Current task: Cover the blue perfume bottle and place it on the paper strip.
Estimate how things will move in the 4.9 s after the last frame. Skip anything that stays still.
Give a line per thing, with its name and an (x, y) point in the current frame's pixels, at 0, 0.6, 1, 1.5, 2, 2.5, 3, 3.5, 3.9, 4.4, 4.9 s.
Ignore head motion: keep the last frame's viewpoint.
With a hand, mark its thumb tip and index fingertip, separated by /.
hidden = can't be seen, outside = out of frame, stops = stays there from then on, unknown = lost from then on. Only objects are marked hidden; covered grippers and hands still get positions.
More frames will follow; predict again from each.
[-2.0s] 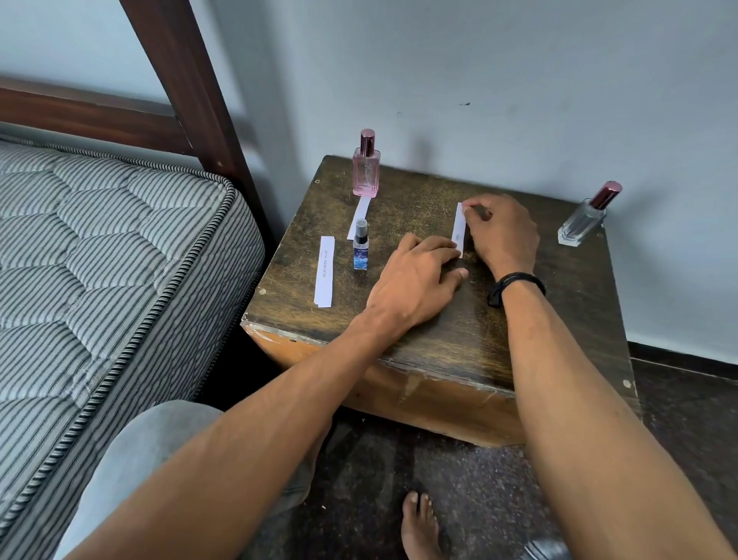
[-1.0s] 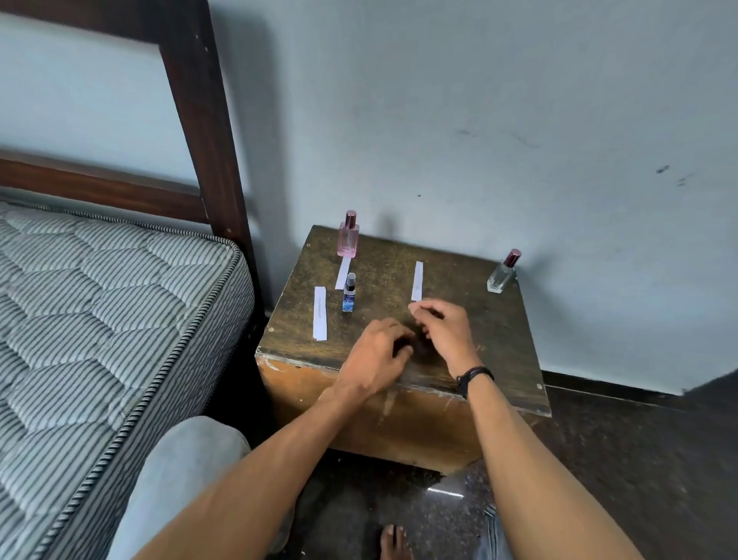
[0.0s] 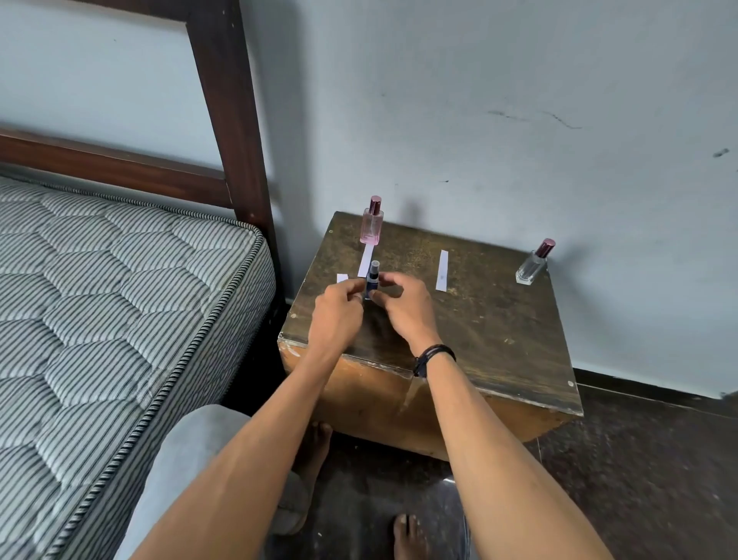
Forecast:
small blue perfume bottle: (372, 281) (417, 268) (453, 253) (453, 236) stops
left hand: (355, 295)/(368, 280) (397, 291)/(409, 265) (434, 276)/(446, 251) (437, 262)/(447, 239) (436, 261)/(450, 237) (438, 263)/(452, 238) (441, 264)/(452, 239) (444, 265)/(449, 241) (441, 264)/(446, 238) (417, 288)/(428, 260) (404, 320)/(412, 300)
right hand: (373, 291)/(378, 275) (418, 279)/(415, 266) (451, 264)/(457, 251) (453, 248)/(458, 234) (455, 246)/(456, 235) (453, 246)/(454, 235) (454, 245)/(456, 234) (452, 248)/(452, 235) (464, 251)/(466, 236) (465, 274)/(462, 265) (426, 303)/(418, 299)

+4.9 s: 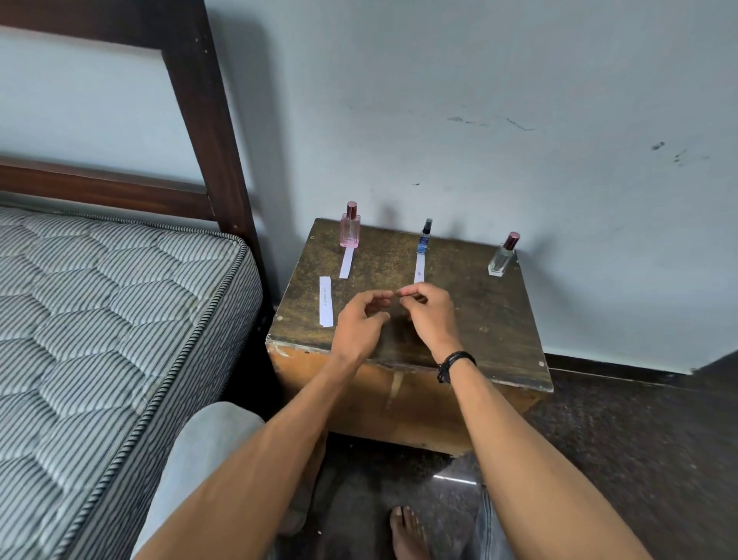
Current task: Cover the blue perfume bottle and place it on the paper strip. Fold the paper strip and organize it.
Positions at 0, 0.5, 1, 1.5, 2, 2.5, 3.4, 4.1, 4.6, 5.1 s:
white paper strip: (325, 301) (325, 301) (325, 301) (325, 300) (324, 300) (324, 302) (329, 295) (350, 302) (378, 300) (414, 325)
left hand: (383, 315)/(390, 296) (306, 298)/(317, 280) (314, 318)/(314, 293) (319, 319)/(316, 290) (321, 319)/(318, 294) (320, 319)/(317, 294) (318, 319)/(317, 292) (348, 297)/(349, 294) (373, 306)/(372, 299) (410, 324)/(411, 313)
right hand: (403, 299)/(395, 295) (350, 292)/(345, 289) (322, 314)/(326, 291) (319, 311)/(325, 295) (323, 306)/(325, 299) (322, 327)/(324, 303) (338, 290)/(337, 290) (362, 289)/(359, 291) (384, 283)/(385, 279) (412, 296)/(415, 300)

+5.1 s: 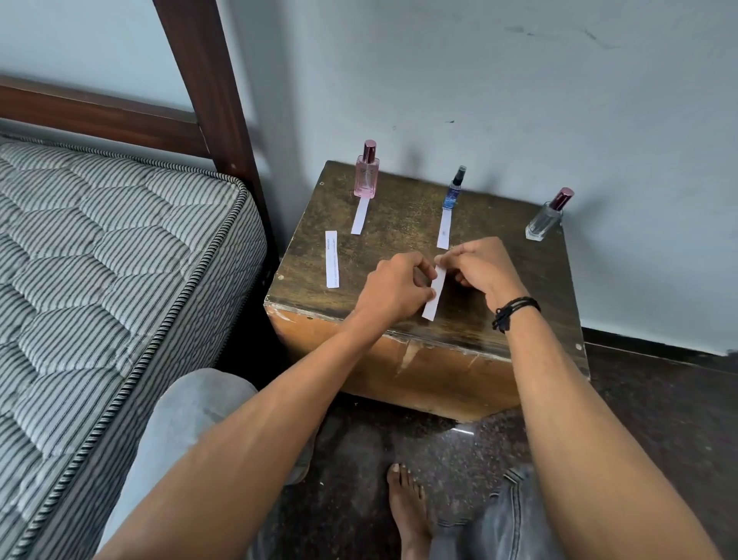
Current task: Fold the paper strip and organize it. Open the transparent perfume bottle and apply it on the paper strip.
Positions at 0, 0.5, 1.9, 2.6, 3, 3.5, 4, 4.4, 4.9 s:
white paper strip: (435, 293) (448, 299) stops
transparent perfume bottle: (543, 223) (543, 223) (543, 223) (543, 223) (546, 221) (542, 222) (525, 221) (482, 227) (449, 254)
metallic pink bottle cap: (562, 199) (562, 199) (562, 199) (562, 199) (562, 199) (558, 200) (542, 197) (493, 199) (453, 223)
left hand: (431, 293)/(434, 280) (445, 304)/(449, 297) (472, 269)/(474, 263) (486, 247)/(490, 246) (494, 247)/(497, 244) (486, 238)/(490, 236) (471, 232)/(474, 229) (446, 220)/(447, 214) (462, 231)/(459, 210)
right hand: (435, 259)/(438, 264) (442, 267)/(447, 267) (499, 242)/(504, 246) (532, 225)/(551, 233) (527, 219)/(565, 218) (529, 216)/(541, 219) (507, 216)/(517, 218) (466, 225)/(475, 227) (435, 256)/(447, 251)

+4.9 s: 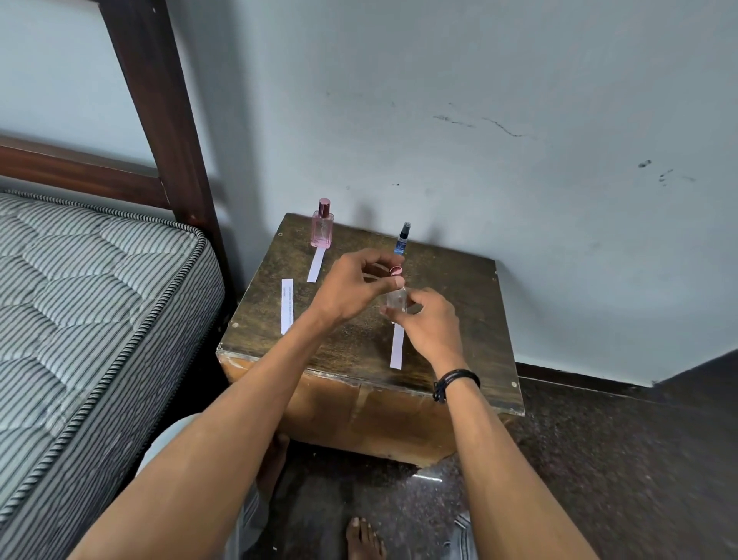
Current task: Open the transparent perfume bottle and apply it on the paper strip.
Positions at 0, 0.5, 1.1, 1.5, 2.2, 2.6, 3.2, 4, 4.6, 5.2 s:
transparent perfume bottle: (395, 301) (393, 305) (401, 306) (414, 303) (409, 303) (410, 303) (411, 313) (427, 336) (422, 344) (419, 341)
metallic pink bottle cap: (395, 275) (388, 273) (359, 280) (360, 301) hidden hidden hidden (361, 299) stops
left hand: (404, 281)/(401, 263) (390, 270)/(388, 257) (366, 281)/(366, 269) (362, 306)/(369, 292) (407, 299)/(402, 277) (408, 302)/(398, 286) (411, 304)/(404, 297) (395, 341)/(394, 321) (398, 355)/(392, 308) (398, 353)/(395, 313)
right hand: (382, 304)/(394, 298) (378, 311)/(395, 310) (385, 312)/(400, 312) (398, 306)/(408, 300) (394, 311)/(400, 301) (394, 311)/(397, 298) (399, 315)/(400, 271) (410, 339)/(402, 309) (405, 349)/(399, 323) (401, 352)/(394, 328)

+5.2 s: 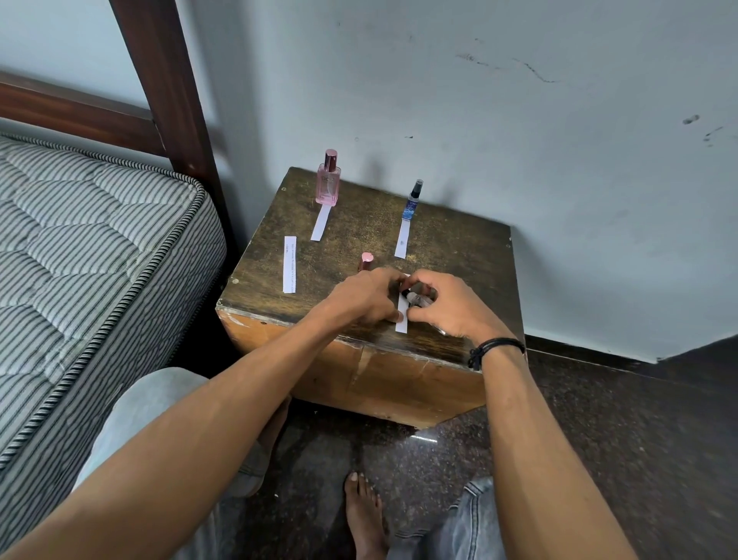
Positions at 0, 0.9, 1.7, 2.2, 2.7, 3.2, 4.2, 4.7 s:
right hand: (406, 315)/(400, 290) (402, 312)/(403, 291) (408, 312)/(402, 287) (402, 311)/(395, 286) (399, 316)/(391, 294) (399, 316)/(392, 295) (403, 303)/(397, 283) (405, 288)/(414, 267)

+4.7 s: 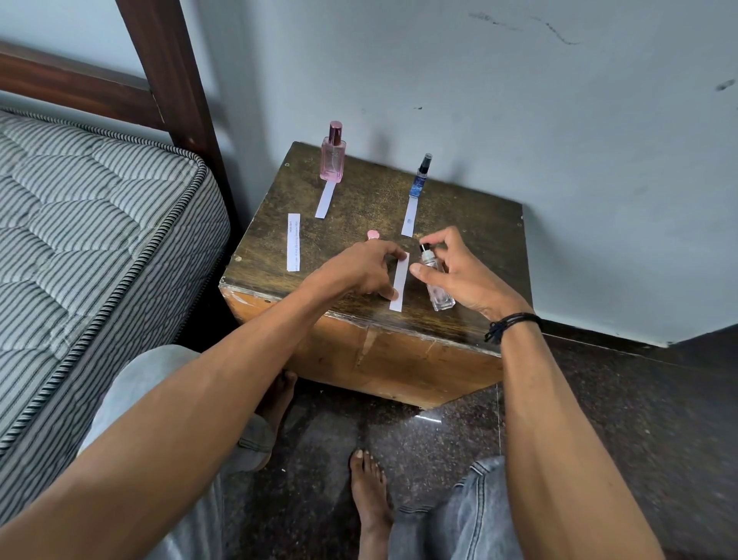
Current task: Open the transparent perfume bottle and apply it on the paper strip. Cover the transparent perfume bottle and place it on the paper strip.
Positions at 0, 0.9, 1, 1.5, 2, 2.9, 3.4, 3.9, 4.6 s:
transparent perfume bottle: (437, 282) (423, 276) (423, 277) (419, 277) (426, 273) (449, 258) (444, 258) (442, 261) (440, 263)
metallic pink bottle cap: (374, 236) (374, 236) (374, 236) (374, 236) (374, 236) (374, 237) (394, 218) (457, 226) (455, 237)
left hand: (397, 296)/(402, 254) (397, 297)/(401, 255) (397, 297)/(401, 255) (397, 297)/(403, 258) (397, 296)/(403, 255) (369, 246)/(376, 233) (400, 221)/(397, 211) (458, 227)/(459, 216) (453, 241)/(458, 231)
right hand: (411, 266)/(421, 245) (407, 290)/(396, 268) (406, 289)/(396, 269) (400, 288)/(397, 273) (410, 285)/(401, 265) (429, 248)/(438, 218) (432, 260)/(442, 222) (426, 266)/(446, 225) (428, 267)/(444, 231)

